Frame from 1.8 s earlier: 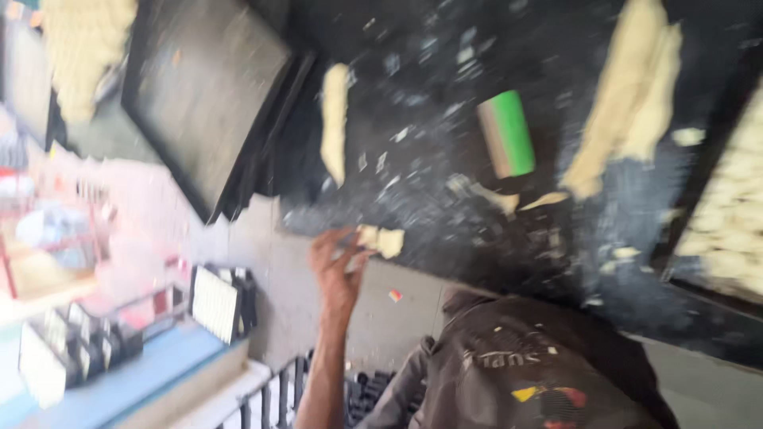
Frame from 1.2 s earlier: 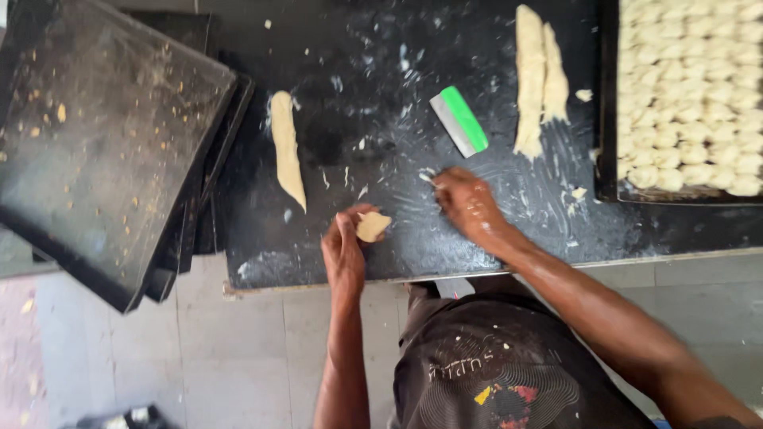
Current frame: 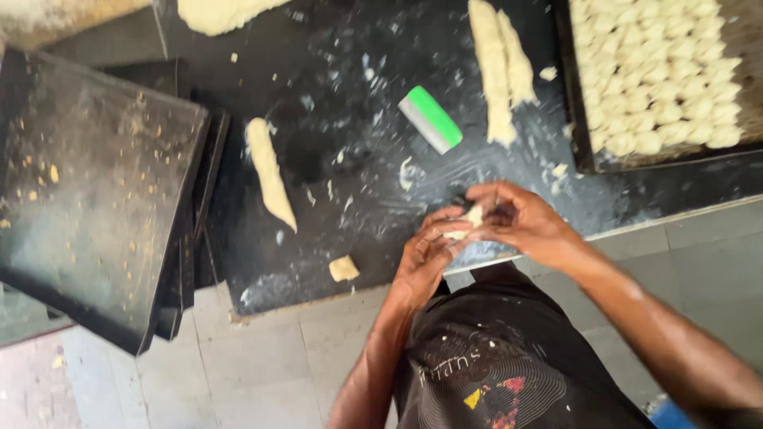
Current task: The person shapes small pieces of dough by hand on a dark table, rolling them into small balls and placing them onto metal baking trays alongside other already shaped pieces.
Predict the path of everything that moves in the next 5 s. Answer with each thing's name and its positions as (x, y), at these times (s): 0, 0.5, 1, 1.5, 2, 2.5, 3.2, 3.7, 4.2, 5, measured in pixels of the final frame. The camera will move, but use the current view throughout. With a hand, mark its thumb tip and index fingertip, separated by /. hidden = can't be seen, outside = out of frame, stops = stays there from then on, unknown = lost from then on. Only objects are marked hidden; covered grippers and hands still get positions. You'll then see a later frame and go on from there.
long dough strip: (491, 72) (491, 72) (491, 72) (491, 72) (491, 72) (491, 72) (491, 72) (491, 72) (491, 72) (483, 120)
small dough piece: (467, 220) (553, 149) outside outside hidden hidden hidden hidden hidden hidden
small dough piece: (343, 269) (343, 269) (343, 269) (351, 265) (403, 258) (453, 256) (451, 232) (553, 156) outside hidden
left hand: (461, 243)/(466, 221) (530, 162)/(536, 154) (429, 152)/(415, 134) (353, 273)/(336, 265) (401, 264)/(400, 245) (452, 267)/(455, 234) (443, 225)/(439, 209) (522, 175)/(529, 164) (537, 45)/(532, 27) (475, 127)/(473, 119)
right hand: (477, 231)/(472, 212) (564, 180)/(554, 158) outside (558, 122)/(549, 107) (528, 188)/(521, 173) (460, 256)/(456, 237) (470, 253)/(457, 242) (560, 185)/(544, 158) outside (516, 126)/(519, 108)

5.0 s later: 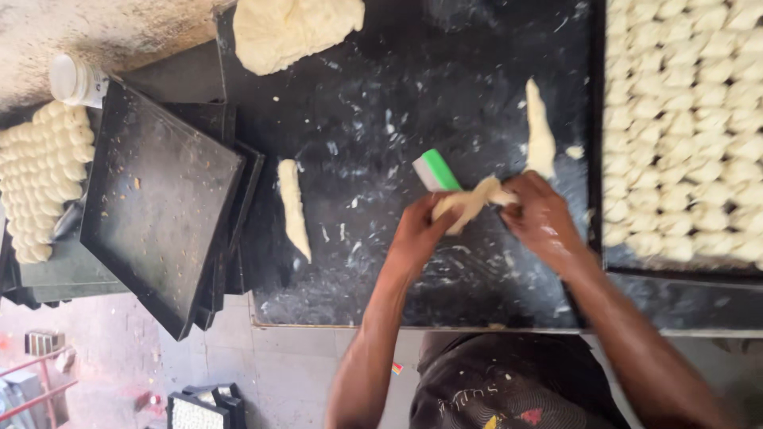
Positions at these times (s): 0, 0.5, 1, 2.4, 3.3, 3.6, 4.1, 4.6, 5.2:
green-handled dough scraper: (436, 173) (436, 173) (426, 180) (470, 246) (392, 190) stops
long dough strip: (473, 200) (426, 294) (396, 284) (416, 290) hidden hidden hidden hidden hidden
small dough piece: hidden hidden hidden hidden (390, 291) (451, 267) (426, 277) (427, 298) (493, 288)
left hand: (459, 211)/(463, 198) (387, 308)/(384, 285) (340, 298)/(331, 276) (354, 313)/(354, 294) (389, 295)/(392, 278) (449, 277)/(451, 261) (430, 285)/(433, 267) (432, 308)/(450, 292) (492, 298)/(508, 277)
right hand: (508, 209)/(511, 192) (420, 332)/(440, 271) (406, 222)/(412, 203) (454, 255)/(465, 236) (495, 292)/(496, 277) (488, 294)/(485, 282) (495, 323)/(486, 307) (442, 336)/(425, 316) (502, 326)/(493, 304)

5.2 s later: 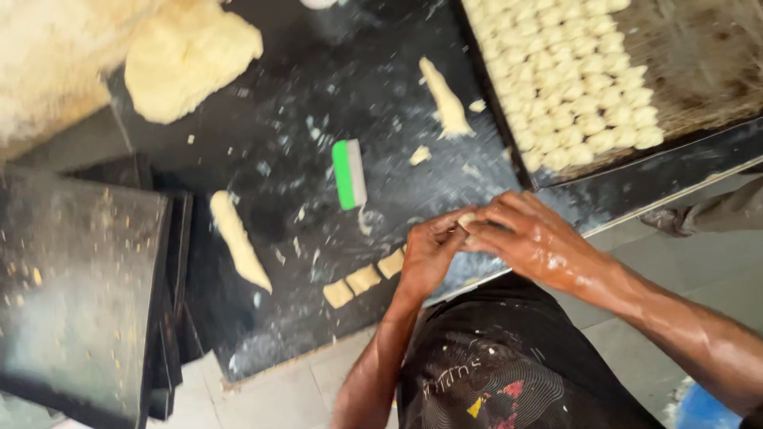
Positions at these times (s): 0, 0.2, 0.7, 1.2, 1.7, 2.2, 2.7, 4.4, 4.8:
small dough piece: (467, 220) (507, 199) (616, 31) hidden hidden hidden hidden hidden hidden
small dough piece: (432, 235) (432, 235) (432, 235) (410, 228) (422, 185) (427, 253) (411, 254) hidden hidden
small dough piece: (454, 229) (454, 229) (454, 229) (434, 229) (425, 213) (417, 199) (417, 199) (417, 199) (453, 213)
small dough piece: hidden hidden hidden hidden (374, 259) (374, 259) (374, 259) (389, 236) (386, 243)
left hand: (469, 232)/(475, 212) (495, 205)/(508, 194) (419, 142)/(422, 131) (413, 249)/(411, 231) (429, 198)/(420, 181) (431, 264)/(437, 244) (416, 272)/(419, 256) (384, 242)/(383, 224) (386, 248)/(379, 229)
right hand: (486, 247)/(473, 228) (534, 219)/(509, 201) (631, 17)/(624, 18) (459, 248)/(441, 241) (431, 233)/(423, 225) (441, 253)/(436, 229) (434, 259)/(425, 232) (434, 188)/(429, 170) (462, 212)/(447, 201)

